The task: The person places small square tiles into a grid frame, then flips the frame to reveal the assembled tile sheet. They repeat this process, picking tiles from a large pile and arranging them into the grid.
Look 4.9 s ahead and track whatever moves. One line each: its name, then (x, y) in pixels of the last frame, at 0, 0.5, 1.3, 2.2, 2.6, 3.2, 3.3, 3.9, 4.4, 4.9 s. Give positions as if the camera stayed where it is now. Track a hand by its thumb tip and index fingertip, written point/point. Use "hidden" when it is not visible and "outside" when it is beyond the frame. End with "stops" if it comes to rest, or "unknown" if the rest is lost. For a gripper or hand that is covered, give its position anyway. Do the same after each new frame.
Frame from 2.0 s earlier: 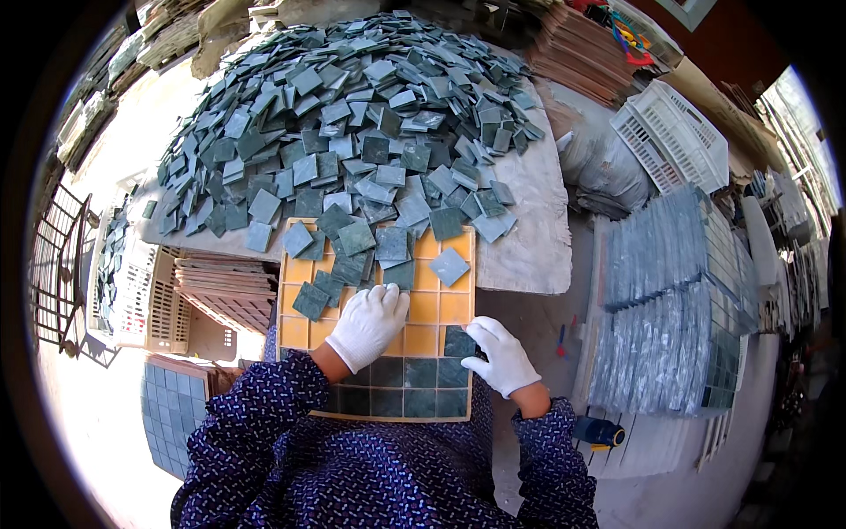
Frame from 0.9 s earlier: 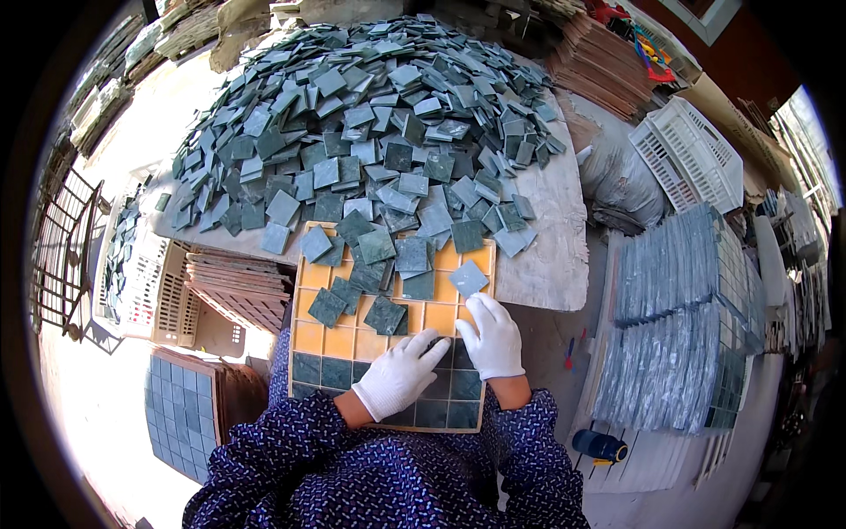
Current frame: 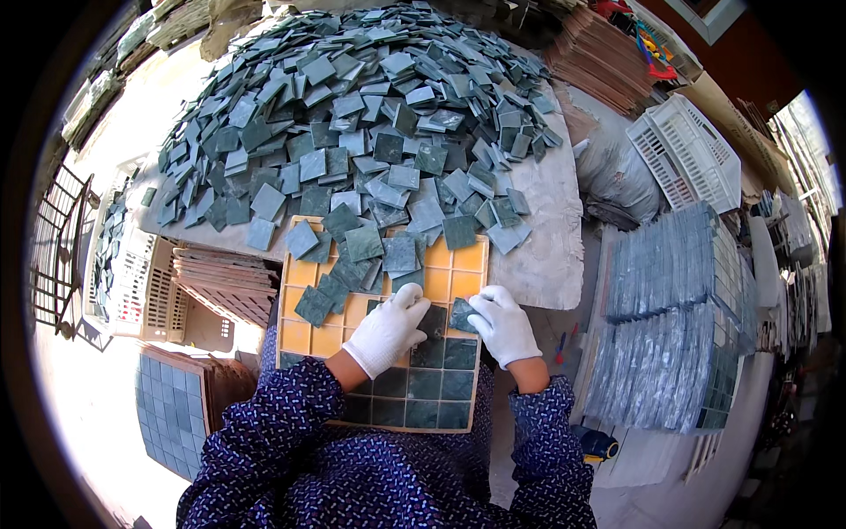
square green stone tile: (377, 308) (381, 317) (398, 348) hidden hidden hidden hidden hidden hidden hidden
square green stone tile: (315, 305) (315, 305) (336, 328) (307, 337) (295, 341) (296, 340) (296, 340) (296, 340) hidden hidden
square green stone tile: (333, 292) (333, 292) (333, 292) (336, 327) (338, 342) (333, 343) (334, 342) (334, 342) hidden hidden
square green stone tile: (301, 239) (301, 239) (301, 239) (301, 239) (301, 239) (301, 239) (301, 239) (293, 300) (306, 304) (298, 306)
square green stone tile: (364, 242) (364, 242) (364, 242) (364, 242) (364, 242) (364, 242) (364, 242) (342, 287) (336, 307) (329, 307)
left hand: (423, 338)/(426, 305) (404, 360)/(413, 332) (342, 349)/(338, 308) (348, 310)/(327, 267) (299, 360)/(300, 321) (310, 346)/(310, 310) (309, 309)/(302, 268) (296, 298)/(304, 275) (314, 323)/(312, 289) (308, 315)/(309, 293)
right hand: (472, 318)/(470, 304) (457, 328)/(458, 305) (408, 361)/(405, 332) (352, 283)/(373, 249) (348, 356)/(352, 318) (337, 331)/(340, 302) (351, 293)/(352, 259) (351, 307)/(358, 265) (340, 324)/(340, 293) (395, 279)/(409, 243)

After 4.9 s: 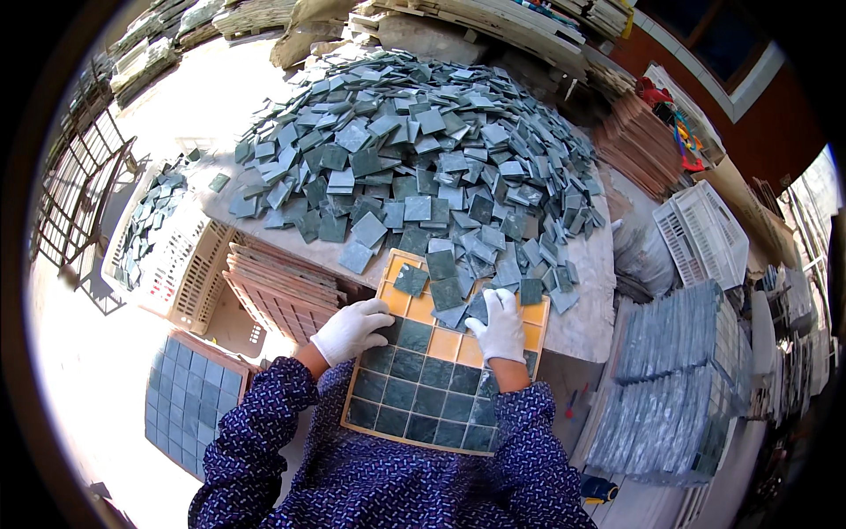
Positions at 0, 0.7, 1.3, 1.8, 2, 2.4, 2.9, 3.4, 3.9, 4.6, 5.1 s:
square green stone tile: (411, 280) (411, 280) (411, 280) (411, 280) (411, 280) (411, 280) (425, 296) hidden hidden hidden hidden
square green stone tile: hidden hidden (447, 308) (447, 308) (447, 308) (445, 303) (457, 281) (457, 281) (457, 281) hidden hidden
square green stone tile: hidden hidden (483, 306) (483, 306) (483, 306) (483, 306) (507, 281) (507, 281) (507, 281) hidden hidden
left hand: (385, 340)/(390, 320) (438, 315)/(431, 280) (406, 371)/(403, 335) (465, 372)/(473, 338) (462, 361)/(467, 346) (449, 344)/(451, 292) (430, 322)/(435, 282) (426, 326)/(437, 292) (400, 307)/(408, 275) (395, 311)/(406, 278) (398, 316)/(404, 286)
right hand: (466, 321)/(483, 292) (461, 338)/(490, 306) (444, 352)/(452, 337) (504, 346)/(508, 338) (509, 354)/(514, 345) (474, 335)/(492, 301) (497, 313)/(514, 290) (473, 333)/(484, 324) (440, 318)/(449, 302) (430, 320)/(435, 304) (423, 325)/(426, 313)

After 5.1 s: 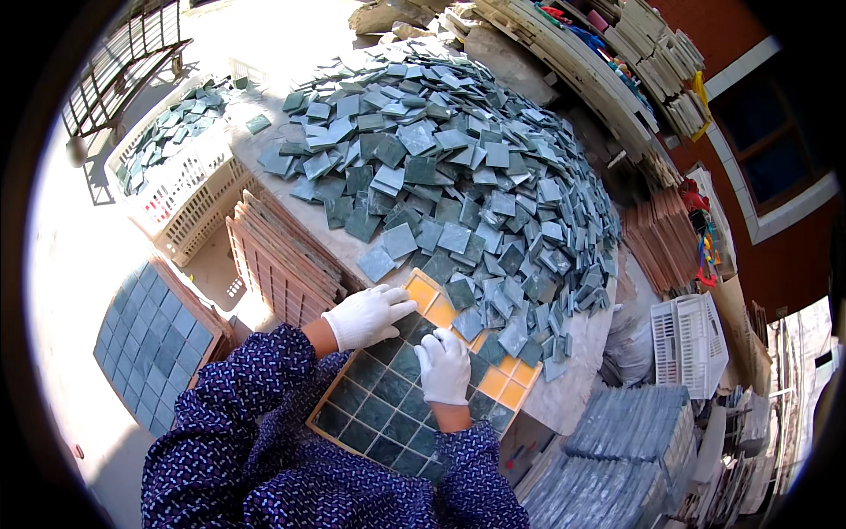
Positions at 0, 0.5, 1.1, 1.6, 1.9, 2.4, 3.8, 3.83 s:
left hand: (394, 333)/(411, 307) (424, 325)/(443, 296) (408, 296)/(435, 271) (404, 305)/(421, 284) (404, 305)/(421, 284) (472, 359)/(487, 335) (501, 350)/(511, 323) (501, 347)/(510, 321)
right hand: (415, 350)/(424, 339) (448, 327)/(474, 309) (461, 319)/(463, 304) (429, 311)/(451, 306) (428, 314)/(449, 303) (496, 356)/(526, 332) (508, 360)/(529, 340) (507, 360)/(527, 338)

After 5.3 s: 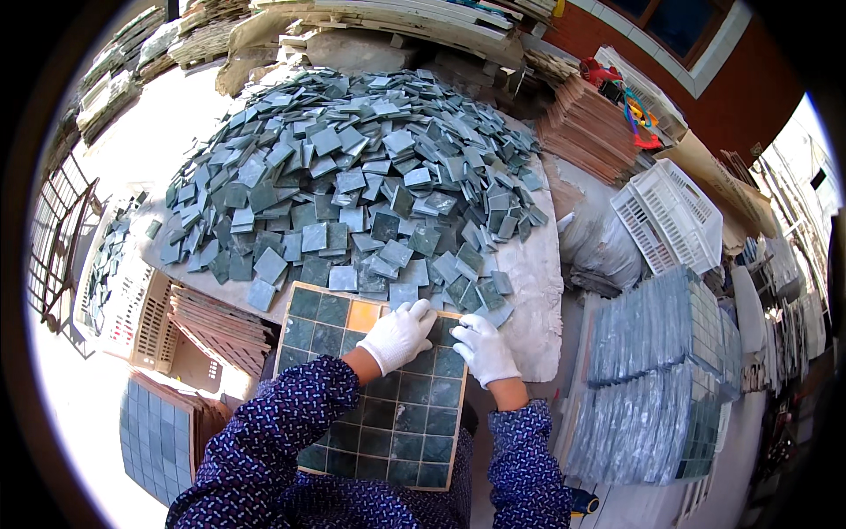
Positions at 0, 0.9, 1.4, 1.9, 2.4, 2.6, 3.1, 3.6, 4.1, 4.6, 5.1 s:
left hand: (426, 346)/(431, 317) (378, 296)/(379, 254) (362, 335)/(370, 297) (364, 329)/(371, 305) (313, 331)/(316, 313) (271, 346)/(265, 319) (251, 358)/(254, 341) (384, 358)/(390, 315) (298, 393)/(276, 355) (289, 426)/(275, 392) (237, 409)/(248, 393)
right hand: (455, 346)/(455, 331) (413, 316)/(416, 283) (409, 310)/(410, 298) (399, 333)/(400, 312) (364, 336)/(365, 323) (376, 314)/(396, 276) (346, 356)/(366, 313) (434, 377)/(465, 345) (275, 360)/(287, 317) (399, 410)/(423, 368) (293, 459)/(282, 417)

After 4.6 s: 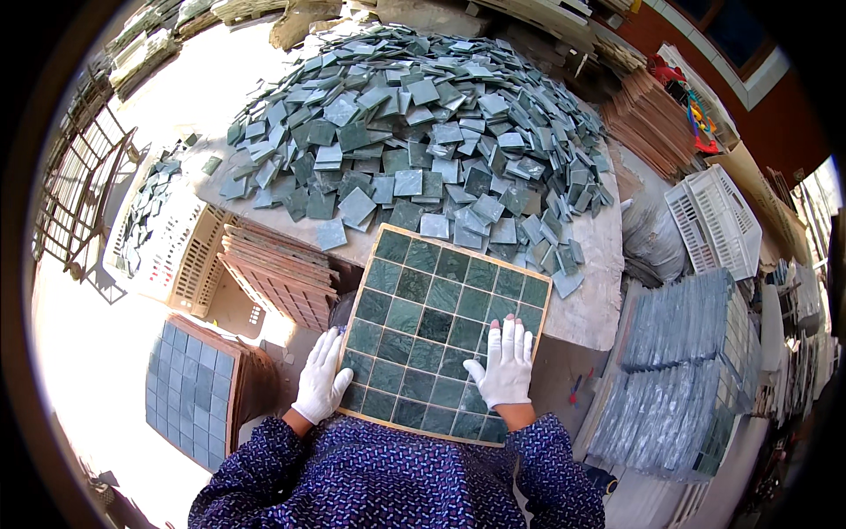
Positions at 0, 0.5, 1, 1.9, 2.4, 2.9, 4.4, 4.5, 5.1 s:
orange backing tray: hidden hidden hidden (283, 294) (281, 294) (225, 303) (436, 331) (436, 332) (460, 298)
left hand: (350, 372)/(339, 336) (293, 352)/(305, 336) (413, 428)/(421, 379) (293, 284)/(276, 287) (303, 277)/(294, 302) (265, 319)/(266, 311) (356, 327)/(338, 332) (355, 310)/(360, 303) (360, 289)/(370, 271)
right hand: (465, 363)/(498, 322) (349, 408)/(345, 362) (484, 424)/(502, 396) (503, 415)/(534, 388) (516, 415)/(546, 389) (518, 391)/(532, 372) (512, 383)/(526, 390) (523, 363)/(530, 366) (546, 335)/(551, 322)

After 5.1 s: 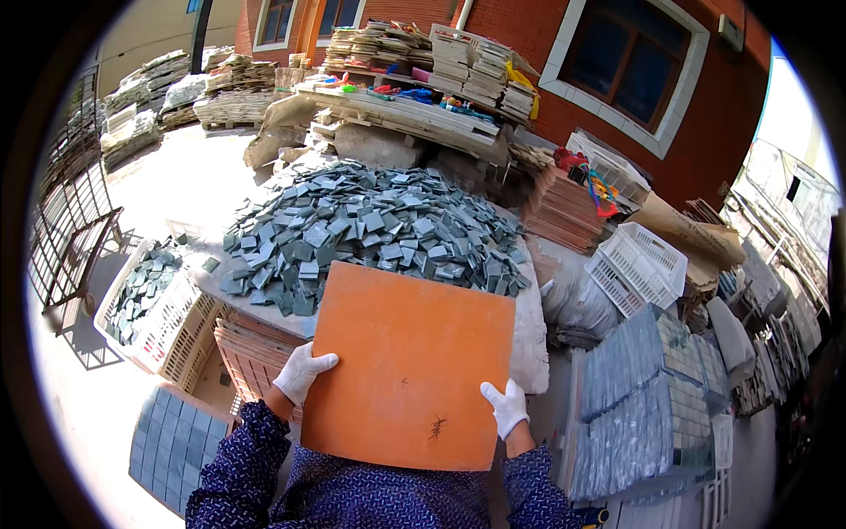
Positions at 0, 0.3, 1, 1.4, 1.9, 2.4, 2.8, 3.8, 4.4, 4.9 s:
yellow plastic grid frame: hidden (412, 396) (396, 399) (395, 391) (393, 396) (400, 394) (453, 282) (385, 247) (384, 259) (384, 259)
orange backing tray: (411, 370) (396, 458) (309, 421) hidden hidden hidden (392, 411) stops
left hand: (339, 355)/(343, 348) (323, 367)/(335, 350) (331, 358)/(338, 341) (337, 355)/(333, 333) (359, 335)/(355, 319) (321, 437)/(321, 419) (310, 332)/(309, 310) (375, 368)/(369, 337) (384, 377)/(377, 343) (401, 433)/(394, 393)
right hand: (482, 385)/(486, 378) (494, 387)/(495, 374) (472, 393)/(478, 375) (447, 392)/(466, 367) (451, 364)/(461, 343) (459, 469)/(458, 448) (521, 346)/(515, 332) (398, 317)/(400, 295) (390, 381)/(410, 347) (422, 422)/(442, 384)

